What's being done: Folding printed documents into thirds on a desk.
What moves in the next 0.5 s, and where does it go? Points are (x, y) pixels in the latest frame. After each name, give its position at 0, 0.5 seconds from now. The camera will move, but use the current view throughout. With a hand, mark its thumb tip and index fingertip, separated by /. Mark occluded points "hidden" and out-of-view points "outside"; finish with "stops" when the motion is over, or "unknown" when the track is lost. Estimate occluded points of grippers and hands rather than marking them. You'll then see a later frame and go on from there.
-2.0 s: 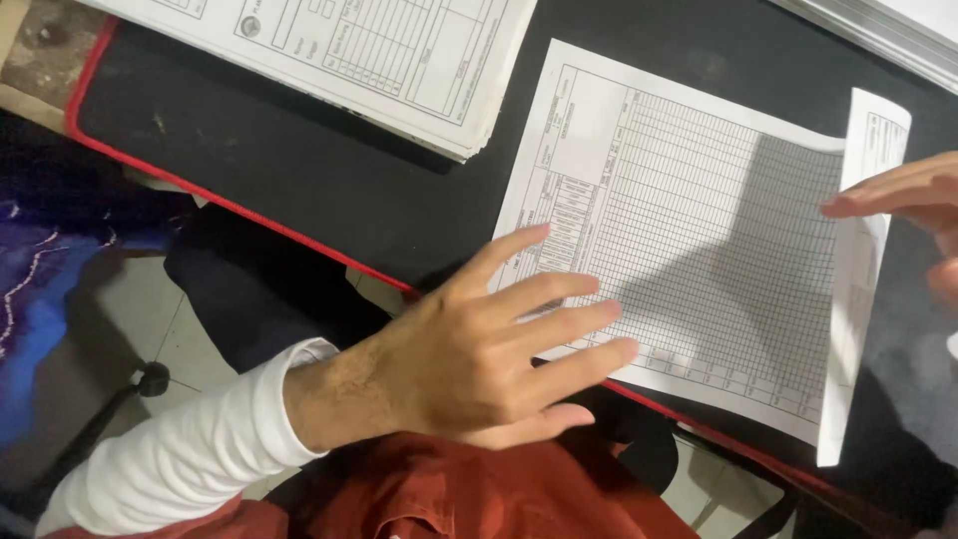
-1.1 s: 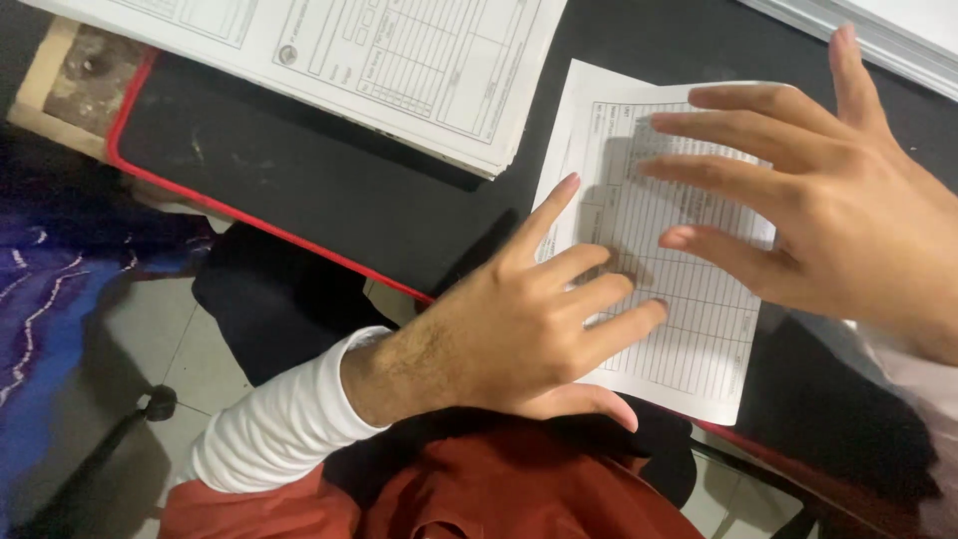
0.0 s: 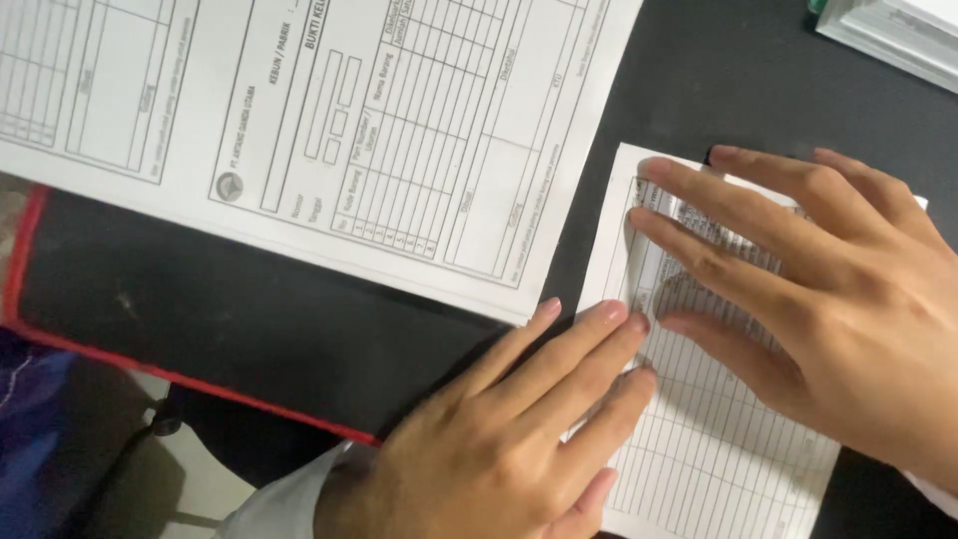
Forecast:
printed paper form: (733, 359) (713, 335)
left hand: (601, 462)/(641, 384) (630, 374)/(636, 354)

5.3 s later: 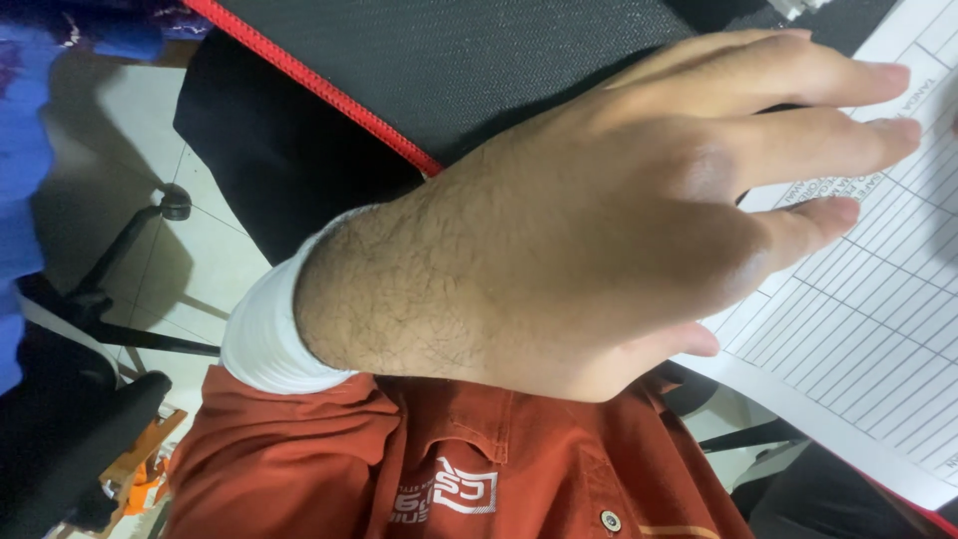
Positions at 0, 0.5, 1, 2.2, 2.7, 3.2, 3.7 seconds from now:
printed paper form: (883, 284) outside outside (953, 258) outside (953, 217) (947, 209)
left hand: (737, 308)/(847, 194) (854, 241)/(863, 256) (894, 212)/outside (673, 350)/outside (623, 327)/outside (637, 338)/outside (630, 337)/outside

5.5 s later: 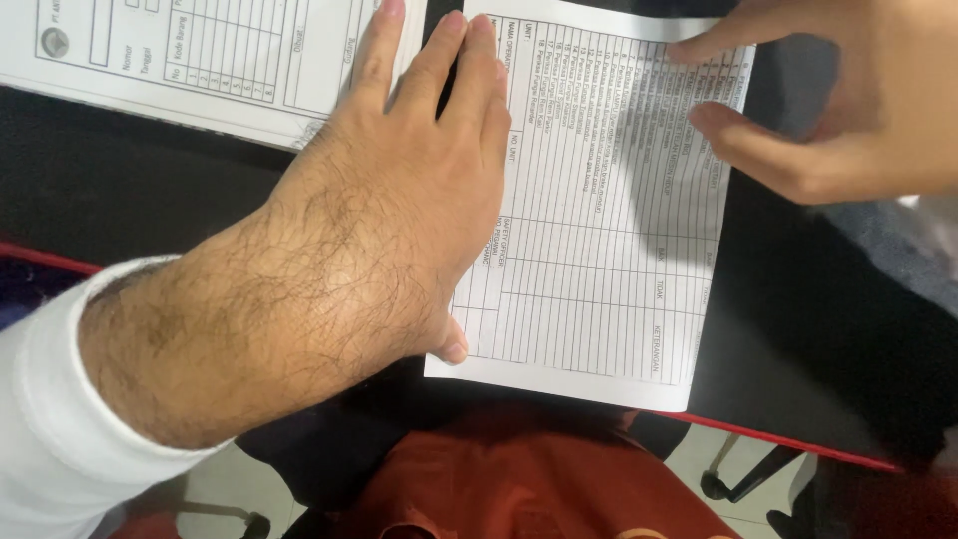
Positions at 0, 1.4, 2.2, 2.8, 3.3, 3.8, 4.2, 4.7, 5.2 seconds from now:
left hand: (457, 368)/(500, 68) (454, 372)/(539, 77) (455, 374)/(535, 81) (456, 377)/(535, 84) (450, 388)/(534, 87) (463, 400)/(542, 80) (472, 412)/(546, 79) (474, 410)/(553, 73) (439, 384)/(531, 87)
right hand: (694, 105)/(670, 61) (722, 252)/(685, 202) (683, 306)/(635, 208) (698, 258)/(707, 206) (679, 205)/(794, 216) (684, 269)/(667, 210) (736, 296)/(702, 193) (725, 286)/(710, 227) (739, 184)/(728, 183)

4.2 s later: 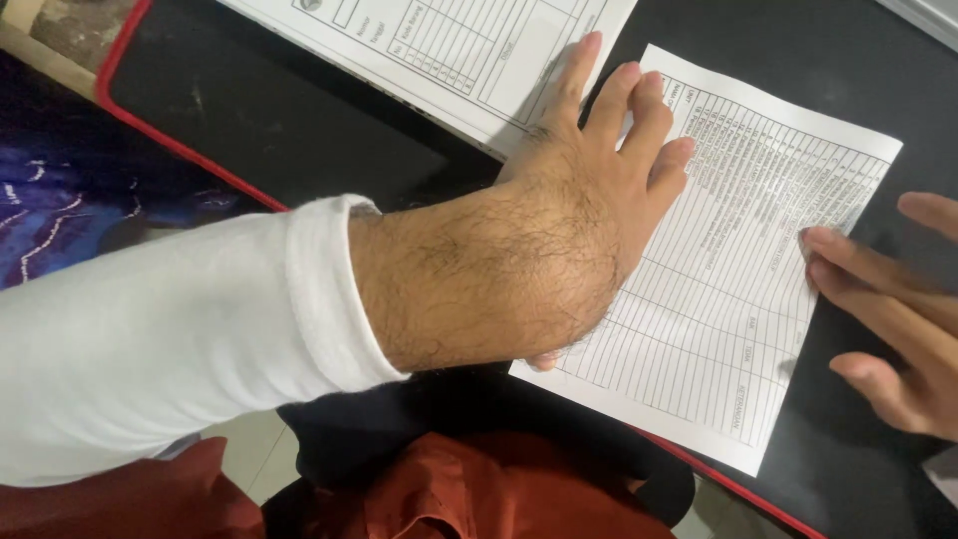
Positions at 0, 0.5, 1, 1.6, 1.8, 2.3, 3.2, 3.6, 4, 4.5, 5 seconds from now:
left hand: (532, 418)/(693, 133) (539, 416)/(706, 129) (506, 383)/(688, 135) (511, 389)/(687, 136) (510, 385)/(685, 138) (509, 382)/(682, 136) (514, 378)/(690, 135) (508, 396)/(686, 137) (507, 403)/(688, 136) (511, 406)/(686, 136) (508, 394)/(687, 136)
right hand: (834, 372)/(814, 270) (830, 359)/(818, 302) (872, 267)/(852, 265) (877, 251)/(866, 255) (882, 233)/(861, 235) (850, 266)/(818, 216) (798, 362)/(734, 251) (862, 321)/(805, 211) (883, 324)/(851, 200) (868, 306)/(813, 203) (905, 235)/(876, 182)

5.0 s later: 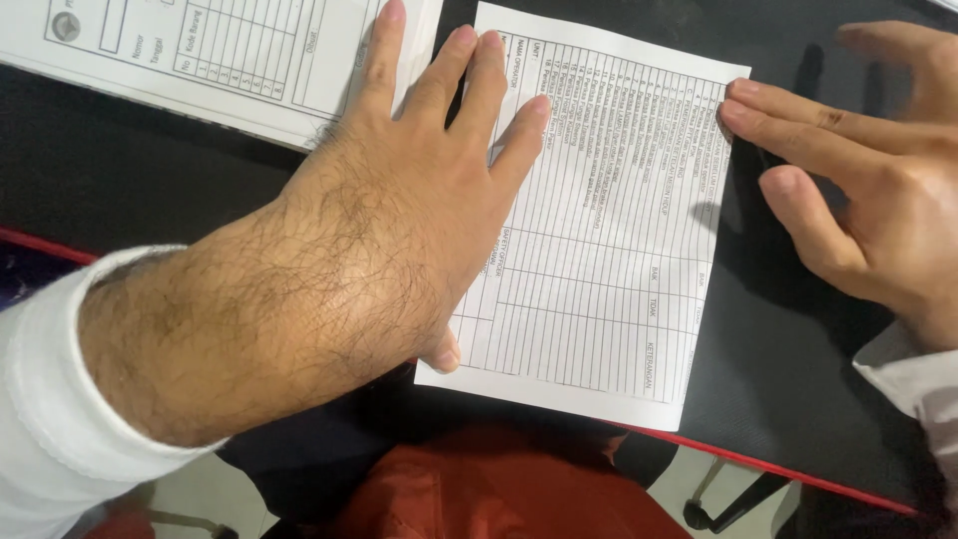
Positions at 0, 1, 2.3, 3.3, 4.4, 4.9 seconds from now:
printed paper form: (584, 219) (584, 228) (578, 230) (582, 220) (590, 221) (603, 230)
left hand: (434, 401)/(539, 99) (444, 382)/(544, 93) (455, 377)/(540, 92) (456, 369)/(549, 89) (442, 375)/(549, 90) (456, 346)/(547, 103)
right hand: (765, 159)/(732, 108) (691, 309)/(651, 261) (667, 308)/(622, 153) (673, 295)/(665, 154) (693, 373)/(661, 156) (663, 393)/(638, 161)

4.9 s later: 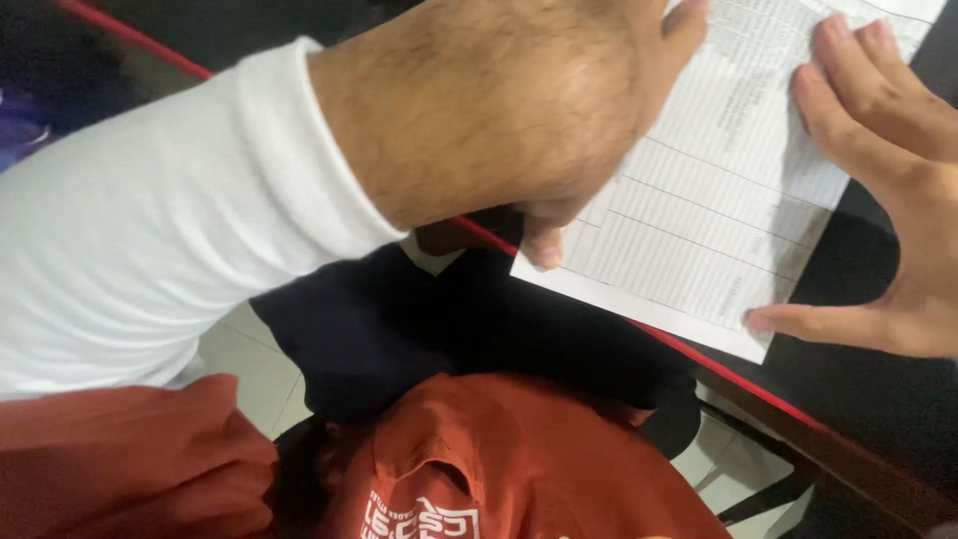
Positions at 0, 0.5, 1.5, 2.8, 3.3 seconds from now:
printed paper form: (726, 157) (706, 145) (733, 140) (780, 147) hidden
left hand: (528, 266)/(681, 23) (636, 272)/(661, 36) (757, 337)/(746, 331) (892, 396)/(884, 383) unknown
right hand: (756, 331)/(805, 70) (756, 349)/(791, 77) (778, 385)/(816, 69) (917, 99)/(946, 91) unknown

